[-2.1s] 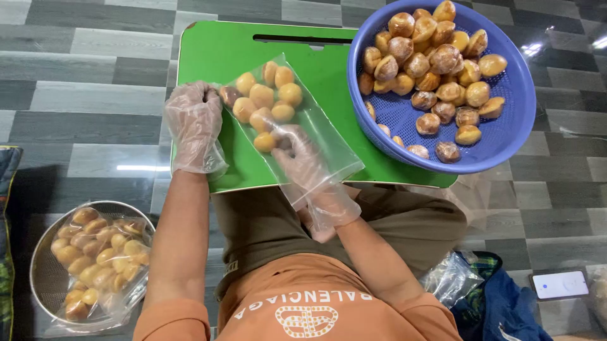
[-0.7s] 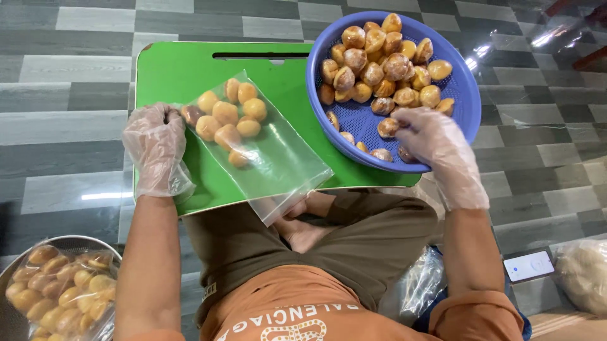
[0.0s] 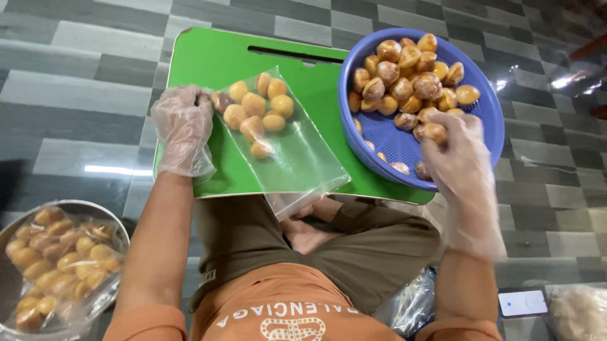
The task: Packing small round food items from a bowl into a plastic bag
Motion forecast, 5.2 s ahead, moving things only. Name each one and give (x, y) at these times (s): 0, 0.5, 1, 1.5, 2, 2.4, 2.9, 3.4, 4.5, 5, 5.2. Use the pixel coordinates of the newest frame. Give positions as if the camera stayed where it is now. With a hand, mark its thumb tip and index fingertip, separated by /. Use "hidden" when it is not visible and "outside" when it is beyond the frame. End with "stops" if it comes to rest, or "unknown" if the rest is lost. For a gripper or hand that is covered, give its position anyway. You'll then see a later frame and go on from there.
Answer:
small round golden pastry: (434, 134) (312, 209) (281, 146) (276, 136) stops
small round golden pastry: (444, 152) (444, 152) (444, 152) (444, 152) (444, 152) (444, 152) (444, 152) (444, 152) (448, 151) (449, 149) (445, 181)
right hand: (422, 141)/(427, 119) (309, 222)/(302, 202) (283, 157)/(279, 139) (278, 144)/(281, 123) (265, 154)/(278, 137) (253, 155)/(268, 147) (252, 155)/(271, 140) (285, 190)/(287, 187) (467, 148)/(458, 139) (460, 159)/(459, 134) (467, 191)/(463, 172)

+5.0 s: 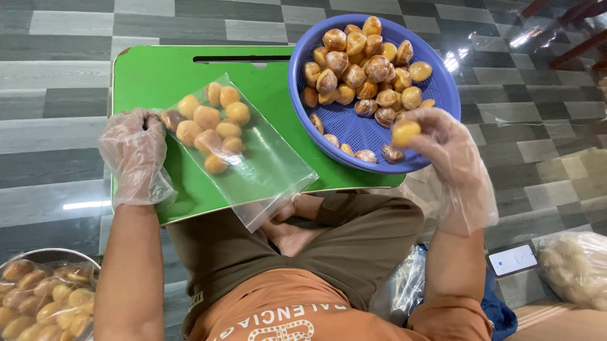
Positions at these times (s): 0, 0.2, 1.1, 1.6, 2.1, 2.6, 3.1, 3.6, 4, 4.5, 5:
small round golden pastry: (405, 134) (401, 166) (260, 186) (253, 145) (250, 134) (253, 130) stops
left hand: (150, 117)/(149, 119) (149, 116)/(149, 117) (157, 118)/(156, 130) (153, 117)/(154, 129) (154, 116)/(155, 127) (154, 116)/(157, 125) (154, 116)/(158, 126) (156, 119)/(159, 128) (149, 119)/(152, 129) (152, 122)/(152, 121) (154, 122)/(154, 120)
right hand: (411, 143)/(408, 118) (416, 173)/(410, 156) (248, 199)/(253, 182) (259, 167)/(250, 152) (246, 188)/(245, 154) (252, 177)/(250, 147) (247, 166)/(251, 135) (246, 164)/(245, 163) (258, 187)/(255, 156) (263, 192)/(257, 166) (269, 193)/(257, 169)

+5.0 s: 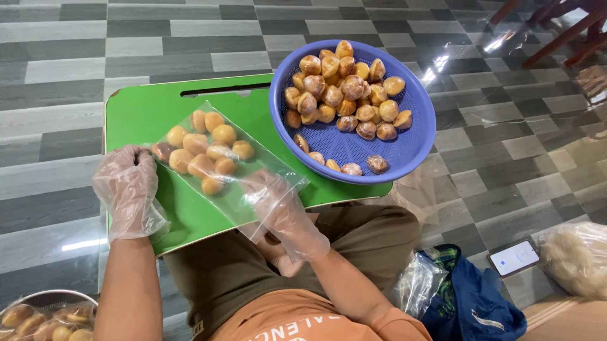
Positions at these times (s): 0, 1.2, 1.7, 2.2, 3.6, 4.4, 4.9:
right hand: (253, 209)/(239, 186) (251, 202)/(243, 183) (252, 210)/(247, 181) (253, 210)/(245, 185) (317, 94)/(319, 78) (293, 78)/(291, 71) (335, 73)/(331, 54)

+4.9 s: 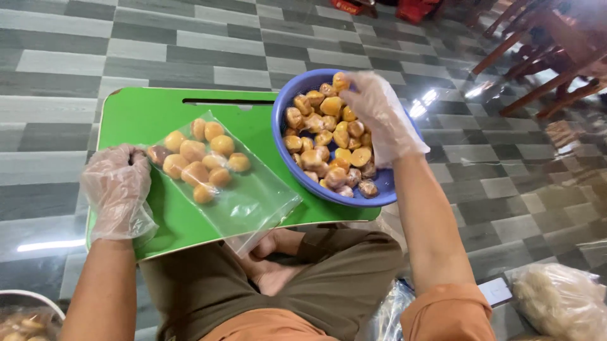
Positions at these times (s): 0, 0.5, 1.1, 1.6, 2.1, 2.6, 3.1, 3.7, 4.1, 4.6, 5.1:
small round golden pastry: hidden hidden (385, 140) (385, 140) (397, 163) (397, 155) (281, 237) (219, 209) (220, 219) (213, 210) (216, 208)
right hand: (344, 96)/(341, 78) (330, 113)/(330, 108) (379, 101)/(376, 94) (395, 117)/(393, 114) (411, 161)/(395, 145) (397, 163)/(402, 148) (275, 248)/(274, 229) (215, 227)/(205, 195) (218, 232)/(212, 208) (212, 222)/(209, 200) (218, 225)/(214, 193)

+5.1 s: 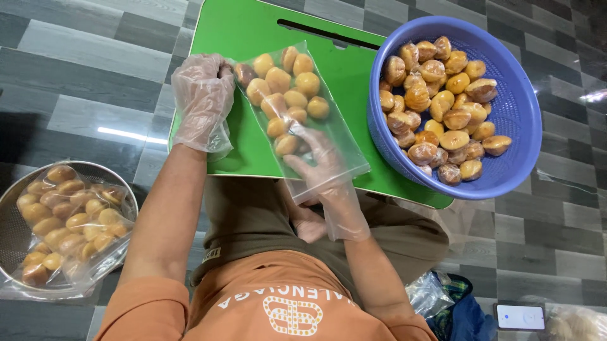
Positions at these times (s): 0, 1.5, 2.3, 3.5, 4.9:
small round golden pastry: (422, 153) (422, 153) (430, 150) (351, 217) (306, 137)
right hand: (286, 162)/(292, 129) (444, 156)/(452, 146) (425, 156)/(433, 144) (341, 232)/(348, 205) (303, 170)/(321, 132)

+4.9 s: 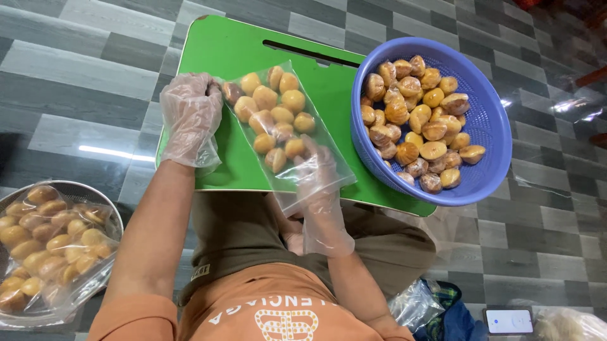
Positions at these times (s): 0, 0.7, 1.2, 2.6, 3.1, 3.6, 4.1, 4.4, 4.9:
small round golden pastry: (381, 135) (381, 135) (381, 135) (381, 135) (378, 141) (390, 190) (317, 209) (307, 179) (312, 166)
left hand: (217, 83)/(212, 95) (214, 84)/(215, 86) (223, 80)/(221, 85) (213, 85)/(211, 93) (215, 90)/(211, 100) (215, 86)/(213, 96) stops
right hand: (293, 179)/(309, 142) (300, 170)/(313, 138) (282, 172)/(318, 132) (410, 165)/(403, 156) (378, 153)/(377, 131) (383, 206)/(391, 171) (301, 221)/(310, 203) (296, 187)/(308, 164) (306, 181)/(314, 165)

